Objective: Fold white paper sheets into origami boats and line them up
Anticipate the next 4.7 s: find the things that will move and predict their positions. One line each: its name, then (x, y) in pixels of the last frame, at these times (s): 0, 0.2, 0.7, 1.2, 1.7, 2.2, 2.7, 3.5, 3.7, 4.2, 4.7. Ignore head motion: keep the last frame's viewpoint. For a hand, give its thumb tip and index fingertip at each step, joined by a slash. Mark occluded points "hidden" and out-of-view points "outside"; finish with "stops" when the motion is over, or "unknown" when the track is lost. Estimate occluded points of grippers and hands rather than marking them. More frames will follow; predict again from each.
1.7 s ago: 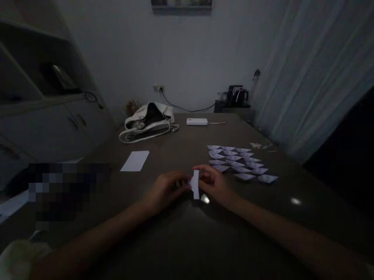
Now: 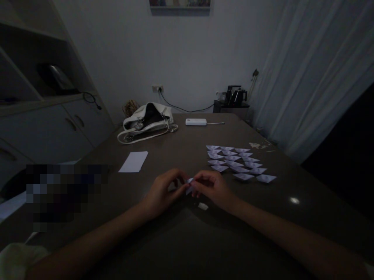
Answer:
left hand: (188, 185)/(187, 181) (187, 188)/(188, 186) (190, 190)/(189, 190) (189, 193)/(191, 192) (189, 185)/(190, 186) (190, 188)/(190, 192) (191, 190)/(192, 186) (190, 187)/(189, 186) (191, 185)/(188, 188) (192, 184)/(190, 187) (189, 187)/(188, 188)
right hand: (190, 183)/(191, 186) (190, 185)/(192, 188) (192, 189)/(200, 193) (194, 189)/(190, 189) (194, 183)/(193, 185) (195, 183)/(191, 186) (197, 178)/(197, 183) (192, 182)/(196, 185) (189, 190)/(194, 184) (191, 187)/(193, 190) (190, 190)/(191, 192)

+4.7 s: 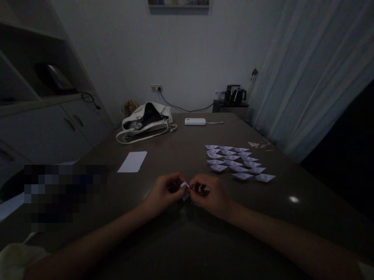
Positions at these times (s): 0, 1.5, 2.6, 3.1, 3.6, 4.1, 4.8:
left hand: (188, 187)/(187, 188) (191, 187)/(192, 178) (188, 182)/(190, 178) (189, 183)/(191, 179) (185, 178)/(182, 182) (186, 178)/(182, 184) (188, 180)/(184, 185)
right hand: (188, 190)/(189, 192) (189, 183)/(191, 186) (189, 182)/(190, 187) (188, 183)/(191, 188) (184, 193)/(189, 199) (186, 193)/(189, 200) (186, 190)/(190, 203)

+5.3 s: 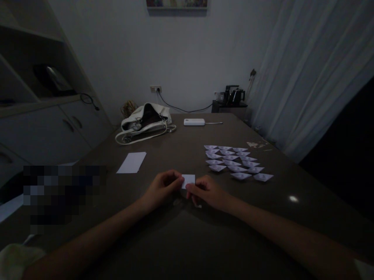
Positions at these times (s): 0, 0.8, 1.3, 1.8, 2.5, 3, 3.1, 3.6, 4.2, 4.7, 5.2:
folded white paper: (188, 181) (187, 181) (186, 180) (185, 188) (185, 191) stops
left hand: (186, 179)/(183, 184) (185, 184)/(183, 186) (180, 182)/(182, 182) (177, 188)/(177, 190) (179, 193)/(178, 193) (179, 193)/(178, 193) (179, 192)/(178, 194) (181, 187)/(176, 191) (181, 187)/(174, 189) (179, 187)/(185, 185) (180, 188)/(186, 186)
right hand: (186, 186)/(187, 200) (191, 177)/(189, 177) (193, 178)/(190, 178) (193, 189)/(188, 190) (189, 195)/(190, 193) (190, 193)/(191, 194) (190, 192)/(191, 194) (191, 188)/(192, 190) (192, 188)/(191, 186) (195, 188)/(190, 186) (198, 189)/(187, 191)

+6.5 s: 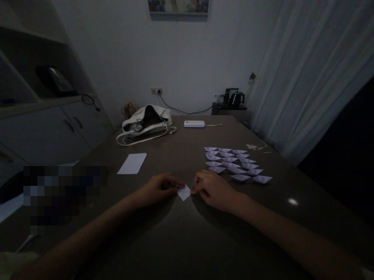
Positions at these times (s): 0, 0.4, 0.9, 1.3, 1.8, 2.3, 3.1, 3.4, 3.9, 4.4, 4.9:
left hand: (179, 190)/(184, 185) (182, 190)/(179, 190) (183, 189)/(183, 186) (181, 194)/(184, 193) (181, 193)/(181, 194) (181, 193)/(182, 195) (182, 191)/(180, 194) (182, 190)/(179, 192) (181, 189)/(175, 192) (182, 191)/(186, 189) (184, 192)/(182, 195)
right hand: (201, 190)/(192, 194) (193, 192)/(192, 189) (191, 187)/(191, 188) (193, 194)/(191, 197) (192, 196)/(191, 195) (191, 196)/(187, 193) (191, 193)/(190, 193) stops

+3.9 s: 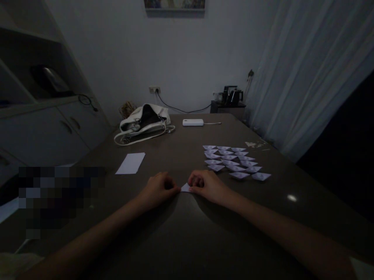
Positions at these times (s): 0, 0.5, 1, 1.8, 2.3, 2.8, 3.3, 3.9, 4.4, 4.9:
left hand: (180, 188)/(174, 191) (180, 190)/(185, 188) (183, 191)/(180, 194) (181, 192)/(180, 192) (181, 196)/(183, 199) (171, 195)/(174, 202) (175, 194)/(183, 196) (169, 201)/(180, 202) (168, 200)/(179, 203) (180, 200)/(180, 199)
right hand: (190, 189)/(188, 186) (190, 189)/(187, 187) (190, 190)/(187, 189) (189, 193)/(188, 194) (194, 194)/(189, 196) (202, 193)/(193, 197) (207, 191)/(195, 194) (200, 194)/(196, 194) (196, 194)/(181, 192) (188, 193)/(185, 189)

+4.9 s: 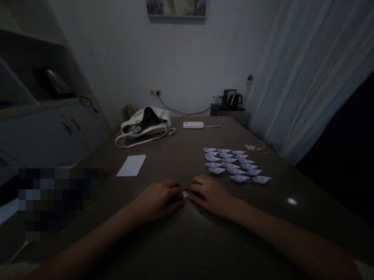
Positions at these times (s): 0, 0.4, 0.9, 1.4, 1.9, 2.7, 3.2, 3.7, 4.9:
left hand: (182, 202)/(182, 201) (183, 196)/(185, 196) (186, 191)/(185, 191) (190, 194)/(186, 188) (191, 195)/(187, 189) (189, 190)/(186, 186) (188, 189)/(188, 185) (188, 189)/(187, 184) (188, 187)/(185, 190)
right hand: (189, 196)/(186, 192) (188, 194)/(186, 196) (186, 192)/(188, 190) (186, 190)/(188, 187) (185, 191)/(188, 188) (187, 189)/(188, 186) (187, 189)/(188, 185) (188, 186)/(187, 186) (185, 191)/(187, 198)

